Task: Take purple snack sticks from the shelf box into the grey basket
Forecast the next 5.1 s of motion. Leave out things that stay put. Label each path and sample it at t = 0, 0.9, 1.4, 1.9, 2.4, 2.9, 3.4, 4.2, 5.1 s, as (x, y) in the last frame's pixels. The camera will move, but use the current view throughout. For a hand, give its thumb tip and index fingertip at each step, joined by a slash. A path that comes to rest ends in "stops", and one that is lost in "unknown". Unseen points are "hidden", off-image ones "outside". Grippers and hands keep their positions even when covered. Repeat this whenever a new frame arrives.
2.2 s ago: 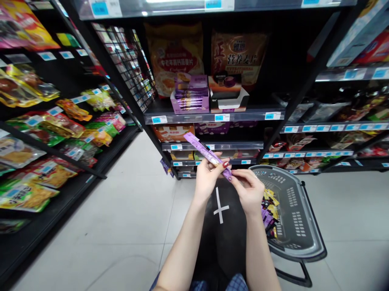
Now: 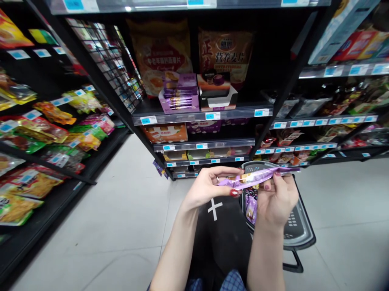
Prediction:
purple snack stick: (255, 177) (258, 173) (260, 173) (212, 166) (210, 164) (245, 176) (251, 169) (245, 165) (248, 168)
left hand: (240, 195)/(242, 172) (236, 179)/(237, 169) (239, 172)/(237, 167) (217, 167)/(212, 157) (191, 155)/(187, 149) (224, 164)/(230, 160) (218, 163)/(224, 157) (220, 160)/(219, 150) (222, 164)/(218, 156)
right hand: (273, 172)/(278, 172) (260, 170)/(273, 163) (255, 169)/(270, 169) (224, 165)/(221, 166) (231, 167)/(234, 168) (255, 183)/(257, 173) (273, 171)/(269, 169) (277, 167)/(271, 168) (281, 170)/(284, 162)

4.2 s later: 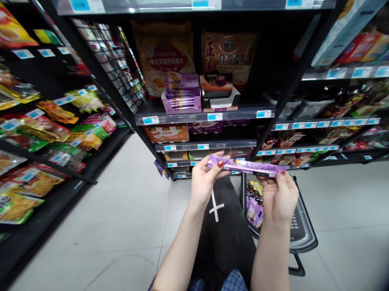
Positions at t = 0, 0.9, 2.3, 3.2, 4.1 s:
purple snack stick: (248, 167) (251, 170) (251, 172) (209, 168) (229, 165)
left hand: (223, 161)/(222, 150) (225, 165)/(221, 157) (232, 177)/(226, 161) (208, 156)/(204, 145) (227, 162)/(224, 157)
right hand: (281, 169)/(275, 169) (285, 172)/(288, 164) (279, 172)/(283, 169) (221, 189)/(220, 188) (248, 172)/(247, 173)

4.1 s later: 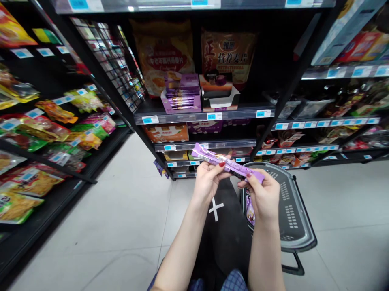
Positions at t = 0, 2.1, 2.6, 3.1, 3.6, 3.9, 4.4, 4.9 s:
purple snack stick: (228, 164) (261, 188) (252, 200) (255, 188) (256, 191) (258, 191) (226, 166) (205, 172)
left hand: (226, 162)/(223, 157) (235, 195)/(235, 187) (259, 213)/(254, 209) (260, 203)/(252, 203) (251, 213)/(253, 211) (248, 220)/(251, 215) (214, 157)/(210, 151) (202, 154)/(201, 149)
right hand: (247, 172)/(246, 173) (280, 178)/(290, 172) (263, 175)/(263, 178) (261, 180)/(259, 181) (268, 174)/(268, 177) (273, 172)/(274, 175) (248, 173)/(247, 173) (212, 193)/(207, 193)

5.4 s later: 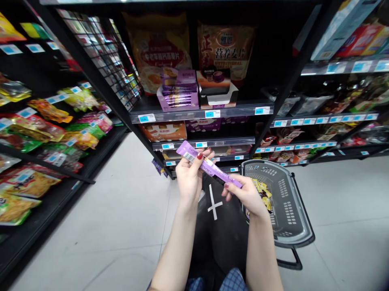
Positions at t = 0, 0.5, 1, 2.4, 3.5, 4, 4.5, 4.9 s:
purple snack stick: (209, 167) (226, 165) (232, 169) (253, 171) hidden hidden hidden hidden
purple snack stick: hidden hidden hidden hidden hidden (174, 86) (188, 81) (236, 147)
left hand: (204, 153)/(202, 150) (199, 153)/(209, 148) (223, 158)/(224, 157) (213, 158)/(217, 158) (188, 117)/(192, 117) (182, 88)/(179, 85) (180, 89)/(179, 95) (212, 147)/(209, 137)
right hand: (222, 183)/(221, 185) (250, 171)/(247, 175) (256, 169)/(253, 173) (286, 173)/(281, 181) unknown

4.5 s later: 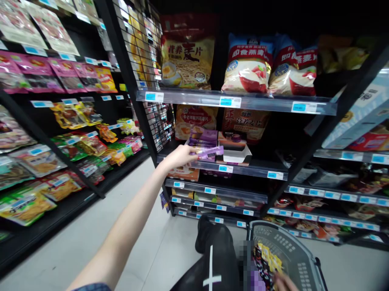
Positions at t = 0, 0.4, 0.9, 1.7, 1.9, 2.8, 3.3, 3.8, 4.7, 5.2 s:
purple snack stick: (208, 151) (235, 252) (236, 281) (236, 288) (234, 282) (244, 278) (246, 278) (245, 287) (261, 270) (255, 267)
left hand: (200, 157)/(199, 159) (212, 249)/(213, 227) (207, 272)/(206, 249) (210, 274)/(209, 255) (209, 270)/(207, 252) (211, 262)/(213, 234) (213, 262)/(214, 239) (204, 263)/(217, 255) outside outside
right hand: (271, 252)/(267, 252) (278, 261)/(277, 236) outside outside outside outside outside/(289, 290) outside (263, 274)/(267, 264) (259, 265)/(261, 257)

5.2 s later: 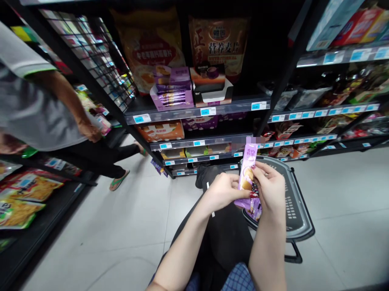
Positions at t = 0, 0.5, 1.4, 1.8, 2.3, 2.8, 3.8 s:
purple snack stick: (247, 170) (250, 167) (263, 180) (257, 170) (244, 168) (242, 180) (241, 176)
left hand: (251, 196)/(247, 193) (251, 199)/(248, 194) (242, 207)/(247, 207) (221, 166)/(226, 158) (218, 169)/(216, 157) (214, 181)/(210, 172) (223, 174)/(211, 179)
right hand: (251, 166)/(252, 162) (251, 168)/(255, 162) (281, 168)/(288, 156) (280, 167)/(297, 161) (265, 174)/(277, 164) (266, 189)/(273, 188) (255, 178)/(266, 188)

